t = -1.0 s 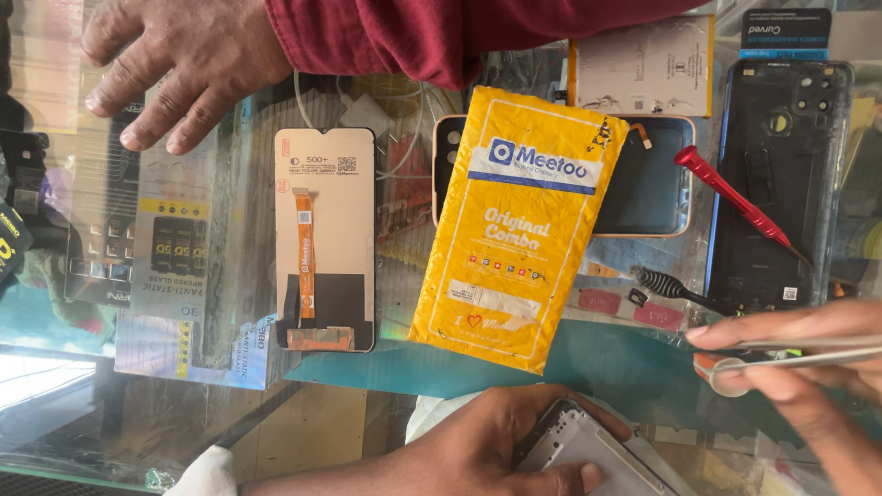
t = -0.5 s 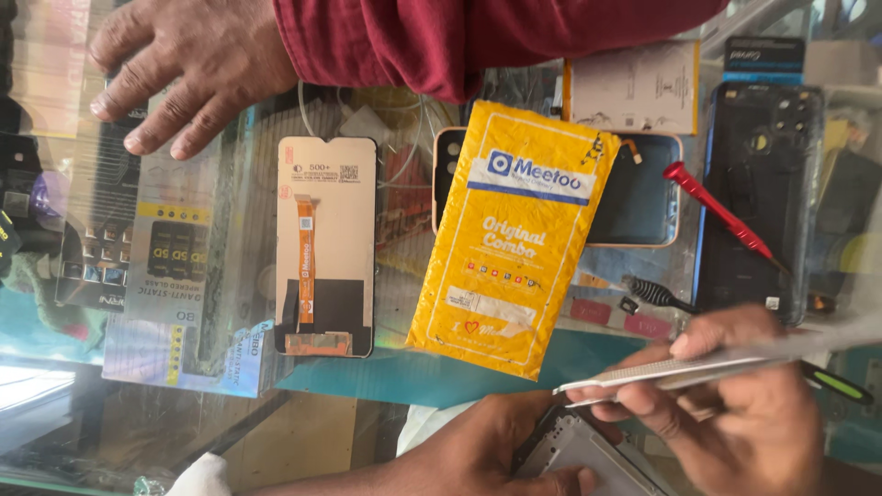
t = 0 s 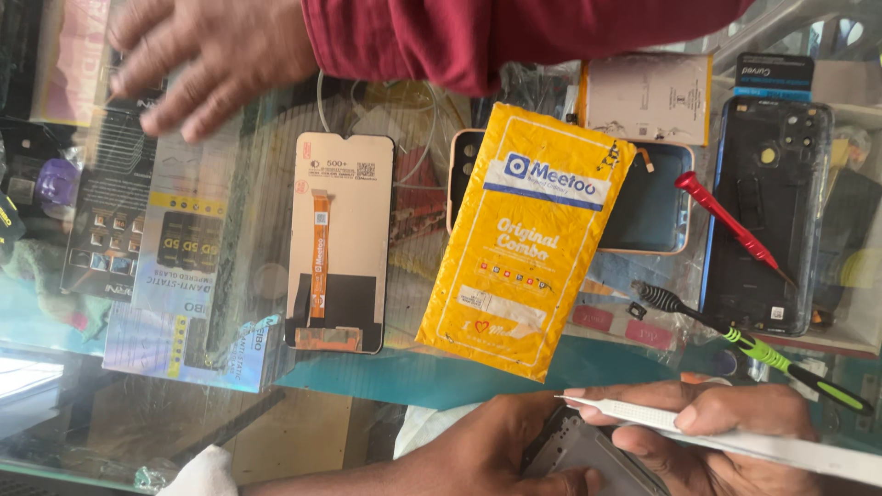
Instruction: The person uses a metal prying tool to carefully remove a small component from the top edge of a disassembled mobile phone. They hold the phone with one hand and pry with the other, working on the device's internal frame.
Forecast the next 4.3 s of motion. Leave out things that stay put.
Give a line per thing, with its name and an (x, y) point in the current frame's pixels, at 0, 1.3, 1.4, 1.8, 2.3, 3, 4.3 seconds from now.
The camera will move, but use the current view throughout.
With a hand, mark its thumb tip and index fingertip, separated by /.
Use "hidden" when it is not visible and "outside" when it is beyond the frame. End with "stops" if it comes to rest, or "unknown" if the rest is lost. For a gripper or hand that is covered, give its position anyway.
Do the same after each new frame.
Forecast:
metal tweezers prying tool: (724, 434) (724, 425) (728, 435) (726, 455) (728, 439) (740, 431) (706, 452)
left hand: (590, 481)/(616, 416) (586, 488)/(613, 399) (589, 490)/(612, 405) outside/(614, 409) (591, 495)/(612, 412) (586, 490)/(598, 440) (590, 458)/(601, 387)
right hand: (689, 429)/(629, 412) (652, 410)/(679, 388) (661, 411)/(683, 395) (676, 430)/(635, 415) (630, 412)/(669, 393) (623, 417)/(660, 392) (658, 429)/(624, 413)

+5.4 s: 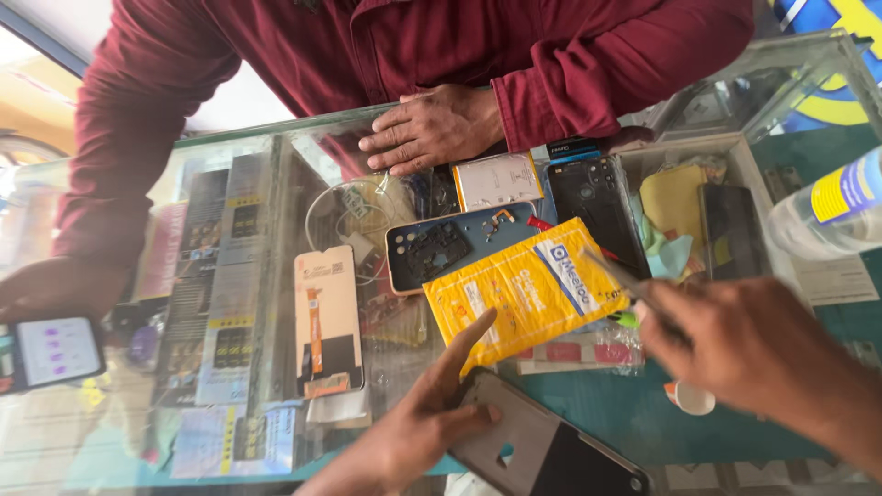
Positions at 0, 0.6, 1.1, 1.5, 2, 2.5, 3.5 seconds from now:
grey disassembled phone frame: (544, 444) outside outside (560, 447) (553, 455) (581, 477) outside
metal tweezers prying tool: (634, 291) (733, 303) (701, 371) (676, 424) (646, 490) (647, 472) hidden
yellow Meetoo envelope: (526, 293) (556, 351) (555, 335) stops
green and black toothbrush: (627, 320) (724, 317) (639, 331) stops
left hand: (495, 429)/(496, 324) (514, 486)/(529, 383) (530, 455)/(530, 365) (486, 403)/(487, 359) outside/(550, 472) outside/(560, 473) outside
right hand: (640, 337)/(643, 313) (725, 337)/(738, 311) (658, 416)/(645, 364) outside/(587, 443) outside/(642, 485) (719, 472)/(690, 447) (731, 451)/(711, 433)

